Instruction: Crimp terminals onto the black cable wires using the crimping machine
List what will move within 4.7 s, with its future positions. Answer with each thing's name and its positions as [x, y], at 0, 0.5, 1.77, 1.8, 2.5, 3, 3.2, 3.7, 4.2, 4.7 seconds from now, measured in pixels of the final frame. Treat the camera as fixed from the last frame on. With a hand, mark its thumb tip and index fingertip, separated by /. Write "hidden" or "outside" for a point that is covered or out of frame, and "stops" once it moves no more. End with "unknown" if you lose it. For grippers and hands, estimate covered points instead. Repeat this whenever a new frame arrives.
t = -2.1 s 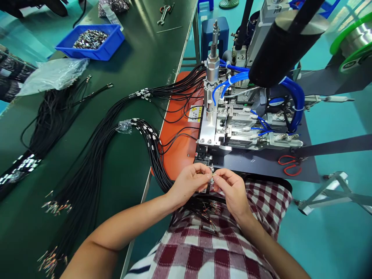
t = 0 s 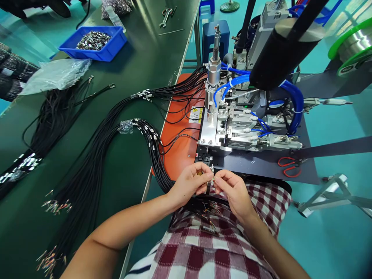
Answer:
black cable with stripped wire ends: [212, 178] [211, 177] [208, 158] stops
left hand: [216, 173]/[210, 176] [214, 176]/[211, 173] [201, 160]/[207, 157] stops
right hand: [215, 177]/[216, 184] [214, 175]/[215, 181] [213, 157]/[215, 161] stops

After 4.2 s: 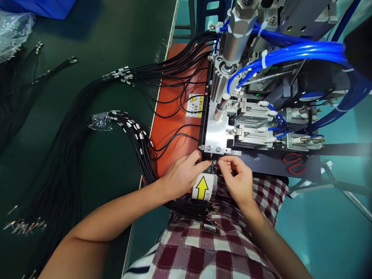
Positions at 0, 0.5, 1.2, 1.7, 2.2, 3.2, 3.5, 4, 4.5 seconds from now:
left hand: [204, 169]/[210, 162] [204, 169]/[211, 162] [202, 165]/[205, 165] [202, 165]/[206, 165] [203, 169]/[206, 170] [204, 171]/[205, 170] [202, 169]/[206, 170] [202, 167]/[208, 167] [202, 167]/[209, 168]
right hand: [221, 162]/[220, 162] [220, 161]/[220, 164] [213, 163]/[213, 164] [218, 166]/[214, 158] [217, 165]/[211, 161] [222, 164]/[221, 165] [220, 162]/[219, 165] [217, 169]/[216, 172] [219, 168]/[217, 171]

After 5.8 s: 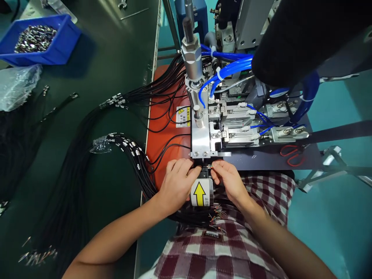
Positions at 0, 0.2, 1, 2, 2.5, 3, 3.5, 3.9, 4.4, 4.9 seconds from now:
left hand: [196, 174]/[200, 167] [199, 177]/[206, 168] [199, 175]/[209, 166] [198, 176]/[209, 166] [199, 176]/[210, 166] [199, 177]/[210, 167] [195, 176]/[206, 166] [185, 184]/[192, 165] [193, 183]/[203, 167] [201, 180]/[207, 166]

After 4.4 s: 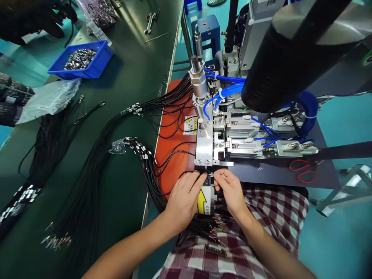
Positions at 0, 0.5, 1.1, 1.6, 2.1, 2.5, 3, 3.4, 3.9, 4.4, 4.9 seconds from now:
black cable with stripped wire ends: [207, 175] [209, 175] [190, 159] stops
black cable with stripped wire ends: hidden hidden hidden hidden hidden hidden [213, 211] [222, 208] [219, 212] [217, 208] [217, 204]
bundle of black cables with plastic wrap: [141, 150] [141, 150] [141, 150] [141, 150] [141, 150] [141, 150] [141, 150] [141, 150] [151, 141] stops
left hand: [195, 190]/[205, 176] [203, 188]/[210, 175] [191, 192]/[189, 173] [189, 188]/[190, 171] [186, 187]/[190, 171] [182, 179]/[191, 173] [180, 211]/[188, 211] [175, 192]/[178, 188] [142, 141]/[140, 132] [172, 190]/[176, 176] [220, 214]/[226, 203]
right hand: [214, 173]/[215, 176] [217, 170]/[215, 177] [215, 171]/[215, 176] [226, 170]/[219, 174] [236, 181]/[232, 185] [240, 186]/[237, 190] [231, 209]/[227, 202] [226, 208]/[225, 205] [224, 209]/[223, 208] [220, 209]/[218, 208] [225, 203]/[223, 203]

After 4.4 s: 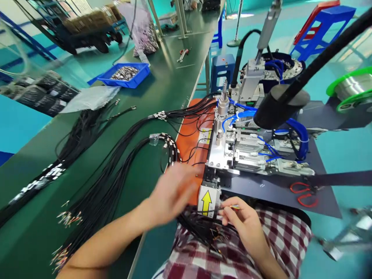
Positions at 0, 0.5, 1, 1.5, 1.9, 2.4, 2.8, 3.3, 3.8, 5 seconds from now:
black cable with stripped wire ends: [223, 208] [224, 202] [225, 195] [226, 198] [227, 200] [227, 202] [228, 206] [226, 200] [225, 199] [225, 203]
left hand: [190, 181]/[195, 170] [226, 208]/[232, 201] [228, 199]/[233, 192] [230, 198]/[229, 197] [231, 201]/[227, 198] [231, 202]/[227, 199] [234, 206]/[228, 209] [230, 200]/[226, 201] [229, 197]/[224, 201] [229, 201]/[224, 205]
right hand: [225, 208]/[223, 208] [230, 202]/[228, 203] [230, 199]/[230, 202] [236, 198]/[233, 200] [234, 200]/[231, 205] [233, 198]/[230, 206] [233, 198]/[233, 206] [230, 199]/[230, 204] [229, 201]/[229, 205] [229, 200]/[229, 208]

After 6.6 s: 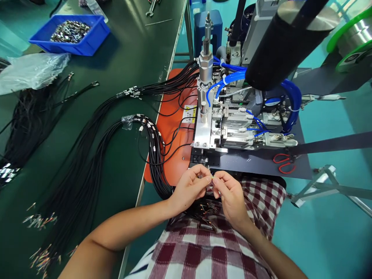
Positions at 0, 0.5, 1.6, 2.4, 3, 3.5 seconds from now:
black cable with stripped wire ends: [211, 177] [212, 179] [213, 180] [203, 159] stops
left hand: [214, 175]/[209, 178] [215, 178]/[209, 182] [217, 179]/[211, 180] [195, 162]/[203, 160] stops
right hand: [214, 177]/[214, 182] [215, 177]/[215, 182] [216, 179]/[217, 185] [208, 158]/[211, 163] stops

